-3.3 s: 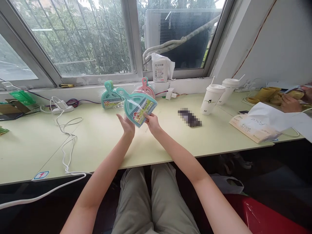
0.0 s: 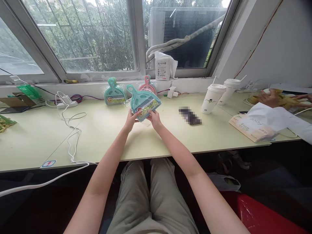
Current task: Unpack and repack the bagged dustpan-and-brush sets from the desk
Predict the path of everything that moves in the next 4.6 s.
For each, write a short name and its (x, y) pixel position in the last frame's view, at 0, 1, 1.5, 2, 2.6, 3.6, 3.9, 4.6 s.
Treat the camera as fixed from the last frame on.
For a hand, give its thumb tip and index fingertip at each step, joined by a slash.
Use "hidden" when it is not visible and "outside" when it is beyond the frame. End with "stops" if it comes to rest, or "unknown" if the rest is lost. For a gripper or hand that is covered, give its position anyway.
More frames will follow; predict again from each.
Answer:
bagged teal dustpan-and-brush set: (144, 104) (137, 107) (143, 109) (144, 109) (146, 105) (120, 104) (115, 98) (113, 96)
left hand: (141, 112)/(137, 108) (131, 113)/(132, 110) (139, 115)/(139, 114) (140, 118)/(140, 114) (140, 115)/(138, 114) (113, 111)/(113, 111) (107, 106)/(107, 106) (107, 105)/(99, 100)
right hand: (148, 110)/(148, 109) (156, 110)/(152, 104) (157, 107)/(155, 107) (156, 110)/(158, 106) (155, 110)/(157, 109) (132, 110)/(132, 109) (126, 105)/(128, 104) (126, 95)/(129, 96)

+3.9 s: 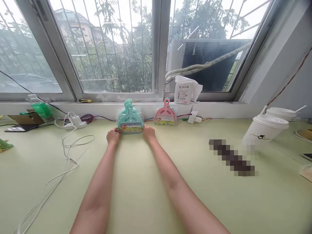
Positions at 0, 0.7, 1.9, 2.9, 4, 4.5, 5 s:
pink dustpan: (166, 114) (166, 114) (153, 129) (143, 142) (142, 137) (135, 135) (151, 136)
pink hand brush with white bristles: (166, 115) (166, 115) (153, 131) (142, 144) (142, 139) (136, 135) (153, 137)
colorful paper label card: (165, 122) (165, 122) (155, 141) (146, 155) (149, 149) (156, 155) (179, 141)
clear plastic bag: (166, 114) (166, 114) (155, 131) (144, 142) (146, 139) (139, 143) (162, 146)
left hand: (120, 130)/(119, 129) (119, 127)/(112, 122) (134, 123)/(136, 124) (134, 136)/(136, 135) (132, 137)/(134, 134) (125, 142)/(124, 141) (142, 141)/(142, 137)
right hand: (141, 130)/(143, 128) (143, 119)/(146, 119) (171, 129)/(168, 129) (166, 126)/(167, 122) (144, 158)/(144, 158) (158, 160)/(153, 153) (177, 138)/(171, 136)

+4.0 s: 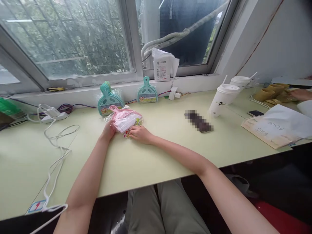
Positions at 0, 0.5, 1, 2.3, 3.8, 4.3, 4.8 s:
pink dustpan: (125, 119) (116, 118) (132, 117) (146, 120) (148, 125) (147, 124) (145, 122)
pink hand brush with white bristles: (126, 121) (118, 119) (134, 118) (148, 121) (145, 125) stops
colorful paper label card: (133, 128) (139, 132) (156, 117) hidden (169, 124) stops
clear plastic bag: (125, 120) (116, 121) (132, 120) (102, 144) stops
left hand: (116, 121)/(118, 118) (109, 126)/(108, 125) (125, 123)/(124, 119) (80, 141)/(77, 140) (134, 125)/(133, 123) (138, 126)/(137, 118) (131, 121)/(131, 118)
right hand: (129, 136)/(129, 136) (141, 135)/(136, 130) (154, 115)/(149, 114) (157, 116)/(157, 115) (139, 125)/(143, 120) (143, 122)/(146, 118) (141, 122)/(145, 120)

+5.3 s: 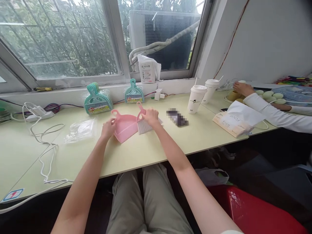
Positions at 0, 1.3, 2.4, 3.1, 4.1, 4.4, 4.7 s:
pink dustpan: (125, 127) (127, 130) (138, 133) (140, 132) (133, 126) (118, 117) (116, 118)
pink hand brush with white bristles: (145, 122) (148, 124) (139, 135) (140, 134) (132, 125) (120, 118) (118, 118)
left hand: (116, 122)/(117, 120) (116, 123)/(116, 126) (123, 128)/(128, 124) (124, 129)/(129, 127) unknown
right hand: (142, 113)/(145, 113) (143, 120)/(146, 119) (131, 130)/(133, 130) (133, 128)/(133, 129) (130, 115)/(132, 116) (144, 116)/(144, 111) (142, 115)/(143, 114)

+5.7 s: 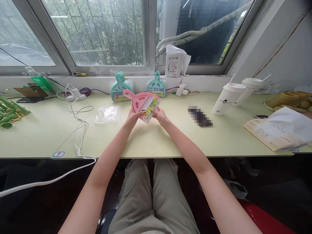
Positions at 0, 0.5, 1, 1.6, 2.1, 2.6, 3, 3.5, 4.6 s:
pink dustpan: (144, 105) (147, 107) (150, 111) (146, 113) (147, 110) (142, 112) (143, 109) (144, 108) (148, 100)
pink hand brush with white bristles: (145, 105) (148, 107) (150, 111) (147, 113) (148, 110) (142, 112) (143, 109) (144, 108) (148, 101)
colorful paper label card: (151, 110) (153, 109) (156, 111) (152, 113) (153, 109) (146, 112) (147, 111) (150, 109) (153, 104)
clear plastic bag: (107, 114) (109, 113) (121, 113) (122, 109) (121, 110) (123, 108) (123, 103) (126, 102) (143, 97)
left hand: (145, 111)/(142, 103) (121, 114)/(121, 112) (133, 116)/(131, 114) (125, 112)/(128, 108) (122, 112)/(125, 108) (129, 110)/(131, 109) (133, 106)/(134, 103) (128, 104)/(129, 103) (141, 104)/(142, 101)
right hand: (149, 108)/(150, 106) (153, 109)/(155, 107) (156, 111)/(156, 109) (153, 112)/(153, 110) (153, 110)/(154, 107) (148, 112)/(148, 109) (147, 112)/(147, 110) (150, 110)/(150, 108) (152, 105)/(154, 104)

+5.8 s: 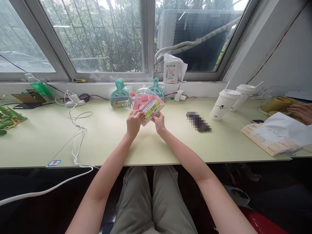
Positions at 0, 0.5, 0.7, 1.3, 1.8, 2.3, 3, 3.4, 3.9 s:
pink dustpan: (148, 107) (147, 107) (149, 108) (148, 108) (140, 114) (138, 116) (145, 106) (147, 104) (143, 107)
pink hand brush with white bristles: (148, 107) (147, 107) (149, 108) (149, 108) (141, 112) (139, 114) (146, 107) (147, 105) (143, 108)
colorful paper label card: (152, 111) (150, 112) (152, 112) (153, 112) (146, 117) (145, 118) (150, 112) (152, 111) (147, 113)
clear plastic bag: (145, 103) (144, 104) (146, 105) (146, 105) (138, 110) (137, 113) (145, 106) (147, 104) (143, 107)
right hand: (150, 113)/(152, 111) (149, 113)/(151, 112) (150, 113)/(152, 111) (151, 113)/(152, 112) (143, 117)/(145, 115) (142, 119)/(144, 115) (149, 111)/(152, 110) (152, 111)/(154, 109) (152, 112)/(151, 115)

